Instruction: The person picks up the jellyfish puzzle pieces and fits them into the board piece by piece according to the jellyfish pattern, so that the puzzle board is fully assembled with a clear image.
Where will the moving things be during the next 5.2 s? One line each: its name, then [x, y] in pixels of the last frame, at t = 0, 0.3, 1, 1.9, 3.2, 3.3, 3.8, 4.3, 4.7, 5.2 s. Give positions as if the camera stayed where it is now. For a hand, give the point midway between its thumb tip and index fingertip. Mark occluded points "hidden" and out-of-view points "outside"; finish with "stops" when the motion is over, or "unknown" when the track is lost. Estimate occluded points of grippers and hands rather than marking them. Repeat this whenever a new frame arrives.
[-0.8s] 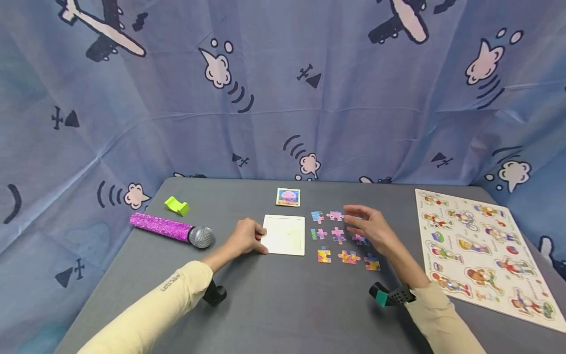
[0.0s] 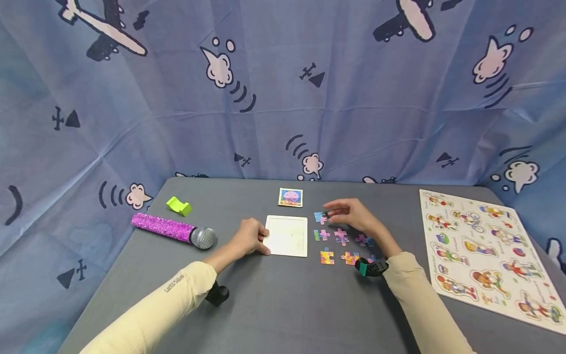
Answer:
light blue and pink corner puzzle piece: [320, 217] [320, 217] [319, 216] [318, 220] [291, 224] [289, 225] [283, 225] [276, 225] stops
right hand: [337, 213] [335, 214] [332, 214] [333, 216] [306, 222] [304, 222] [296, 224] [289, 223] stops

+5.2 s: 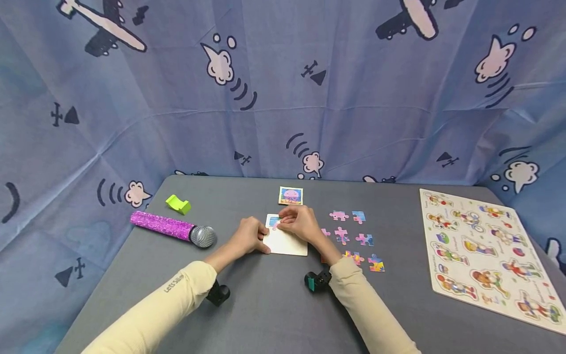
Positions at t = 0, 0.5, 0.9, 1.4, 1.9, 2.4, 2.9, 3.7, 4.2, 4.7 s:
pink edge puzzle piece: [339, 215] [339, 215] [339, 215] [339, 215] [338, 215] [338, 214] [329, 212] [304, 218] [293, 221] [286, 220]
right hand: [288, 221] [288, 221] [304, 214] [340, 211] [352, 215] [351, 214] [343, 211] [318, 218] [306, 220] [299, 220]

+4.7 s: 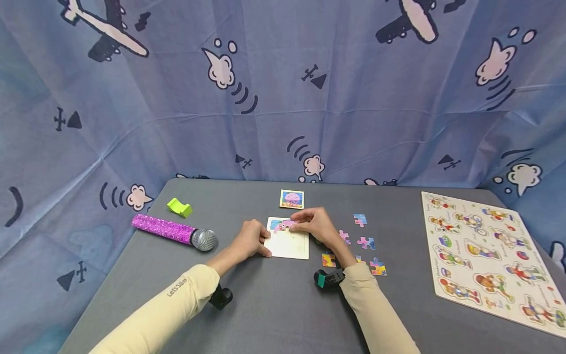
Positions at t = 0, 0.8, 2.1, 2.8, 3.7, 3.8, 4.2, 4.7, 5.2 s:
blue and pink corner puzzle piece: [360, 219] [360, 219] [360, 219] [360, 219] [359, 218] [357, 220] [338, 221] [313, 221] [301, 226]
right hand: [300, 223] [299, 226] [309, 217] [369, 215] [371, 218] [370, 218] [352, 219] [326, 219] [313, 224]

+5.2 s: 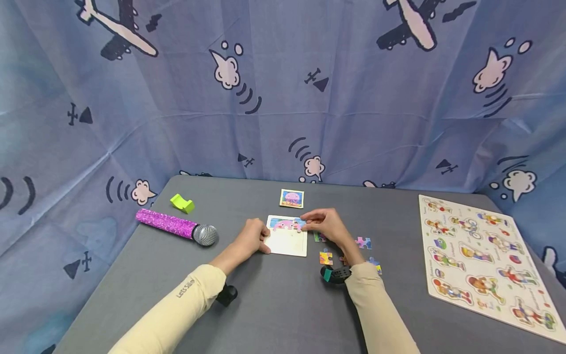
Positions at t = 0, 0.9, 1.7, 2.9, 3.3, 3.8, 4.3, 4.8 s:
green and pink edge puzzle piece: [319, 237] [319, 237] [319, 237] [320, 236] [320, 233] [309, 230] [292, 228] [279, 231]
right hand: [311, 223] [308, 223] [308, 222] [333, 235] [332, 233] [322, 230] [305, 228] [292, 231]

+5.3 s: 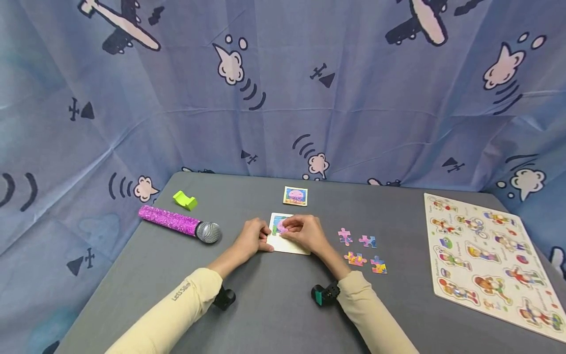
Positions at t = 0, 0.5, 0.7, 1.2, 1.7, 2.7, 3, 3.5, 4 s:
right hand: [292, 229] [291, 229] [292, 227] [289, 227] [291, 224] [317, 220] [332, 219] [356, 225] [360, 233]

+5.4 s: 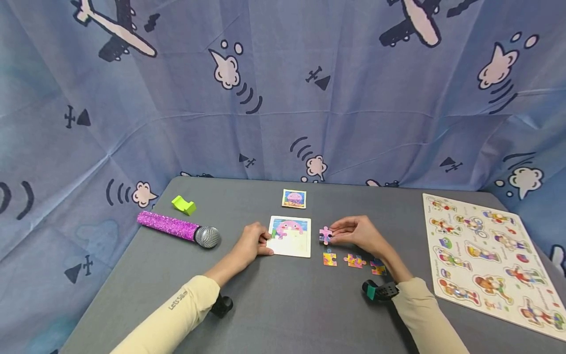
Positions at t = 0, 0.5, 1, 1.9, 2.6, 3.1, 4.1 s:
pink and purple puzzle piece: [325, 234] [308, 234] [294, 234] [288, 234] stops
right hand: [340, 234] [323, 233] [308, 232] [302, 234] stops

